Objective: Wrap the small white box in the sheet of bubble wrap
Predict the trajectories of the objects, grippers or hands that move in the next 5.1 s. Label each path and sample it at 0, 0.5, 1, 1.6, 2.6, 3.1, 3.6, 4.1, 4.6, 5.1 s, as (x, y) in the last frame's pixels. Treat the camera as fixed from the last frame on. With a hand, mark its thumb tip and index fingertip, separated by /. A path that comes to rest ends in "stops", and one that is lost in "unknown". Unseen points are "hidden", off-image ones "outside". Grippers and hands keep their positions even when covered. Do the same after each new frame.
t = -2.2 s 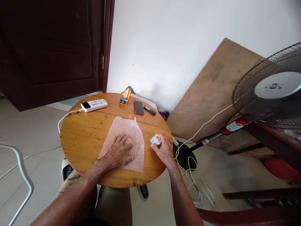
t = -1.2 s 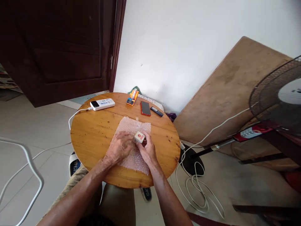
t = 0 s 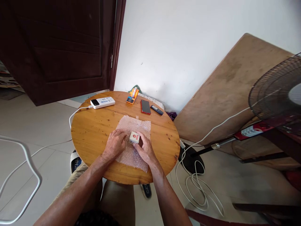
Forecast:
sheet of bubble wrap: (132, 142) (132, 142) (132, 142) (132, 142) (134, 134) stops
left hand: (122, 139)/(127, 137) (122, 139)/(127, 137) (122, 140)/(127, 137) (123, 139)/(128, 137) (126, 145)/(130, 144) (132, 136)/(132, 135) (130, 136)/(131, 137) (130, 138)/(130, 138) (129, 138)/(131, 136) (129, 136)/(130, 134)
right hand: (135, 144)/(135, 132) (135, 144)/(134, 131) (136, 145)/(138, 130) (139, 163)/(139, 150) (139, 153)/(137, 151) (142, 137)/(140, 137) (140, 139)/(141, 142) (140, 138)/(141, 141) (138, 147)/(133, 144) (131, 147)/(129, 139)

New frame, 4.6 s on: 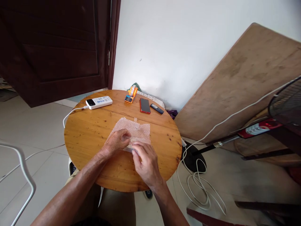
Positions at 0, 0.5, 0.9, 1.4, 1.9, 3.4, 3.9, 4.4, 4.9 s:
sheet of bubble wrap: (132, 134) (133, 135) (132, 135) (131, 135) (132, 134) (138, 134) (138, 137) stops
left hand: (128, 140)/(130, 138) (127, 138)/(128, 136) (113, 138)/(117, 133) (111, 138)/(108, 134) (116, 138)/(113, 141) (126, 145)/(130, 147) (130, 144)/(132, 147) (131, 145)/(135, 144) (131, 145)/(135, 144)
right hand: (137, 151)/(131, 148) (130, 151)/(128, 142) (128, 150)/(126, 141) (127, 150)/(124, 141) (127, 149)/(124, 142) (136, 152)/(131, 148) (148, 149)/(149, 144) (145, 146)/(147, 143) (141, 141)/(143, 141)

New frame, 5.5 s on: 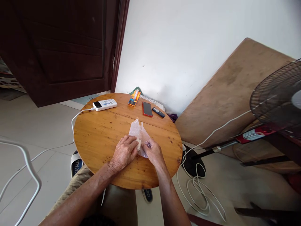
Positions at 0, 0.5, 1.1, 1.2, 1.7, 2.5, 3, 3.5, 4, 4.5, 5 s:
sheet of bubble wrap: (140, 138) (139, 137) (137, 135) (137, 135) (137, 135) (136, 135) (135, 136) (134, 138) stops
left hand: (135, 146)/(139, 145) (134, 146)/(139, 146) (134, 147)/(139, 141) (134, 147)/(137, 140) (135, 145)/(134, 146) (132, 145)/(133, 145) (132, 147)/(133, 148) (128, 139)/(131, 138) (134, 133)/(134, 135) (136, 124)/(135, 133) (131, 132)/(130, 136)
right hand: (143, 145)/(144, 146) (142, 139)/(143, 134) (142, 139)/(142, 133) (142, 140)/(143, 133) (142, 146)/(141, 133) (142, 148)/(135, 142) (142, 150)/(136, 144) (140, 151)/(135, 144) stops

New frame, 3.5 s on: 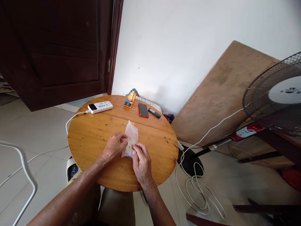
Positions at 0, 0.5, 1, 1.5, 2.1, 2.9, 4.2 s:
left hand: (124, 140)/(127, 139) (131, 134)/(130, 136) (132, 126)/(131, 134) (127, 134)/(126, 137) (127, 136)/(127, 137) (133, 134)/(129, 138) (126, 138)/(127, 139)

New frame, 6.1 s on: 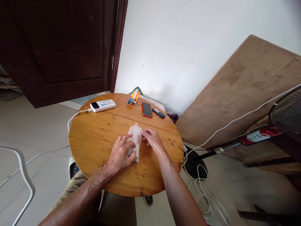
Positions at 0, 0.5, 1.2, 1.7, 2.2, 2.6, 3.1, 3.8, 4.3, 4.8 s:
sheet of bubble wrap: (135, 142) (134, 141) (134, 148) (133, 155) (132, 156) (133, 152) (133, 149) (132, 149) (131, 150) (131, 151)
left hand: (132, 151)/(135, 148) (132, 151)/(137, 147) (131, 150)/(129, 135) (128, 154)/(131, 148) (124, 157)/(133, 149) (133, 149)/(130, 151) (133, 151)/(132, 146) (134, 148)/(133, 138) (134, 148)/(135, 139) (134, 149)/(136, 142)
right hand: (141, 132)/(141, 133) (136, 130)/(138, 132) (138, 147)/(136, 148) (138, 162)/(133, 160) (139, 164)/(131, 159) (137, 150)/(136, 148) (138, 140)/(135, 143) (136, 146)/(135, 143) stops

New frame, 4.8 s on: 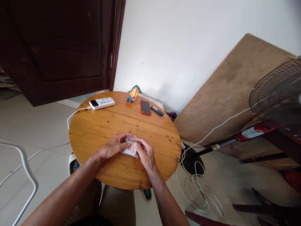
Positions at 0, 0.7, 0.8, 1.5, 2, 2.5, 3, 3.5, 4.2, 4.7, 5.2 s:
left hand: (133, 145)/(135, 138) (133, 144)/(135, 139) (133, 144)/(134, 139) (130, 145)/(132, 135) (130, 144)/(133, 138) (130, 143)/(132, 137) (130, 143)/(132, 137) (129, 143)/(132, 137) (130, 143)/(132, 135) (128, 139)/(131, 132) (128, 138)/(129, 132)
right hand: (135, 143)/(133, 141) (134, 133)/(133, 135) (134, 135)/(132, 136) (135, 140)/(131, 140) (133, 141)/(129, 142) (134, 147)/(127, 145) (133, 148)/(128, 145) (134, 152)/(130, 145) (132, 151)/(137, 136) stops

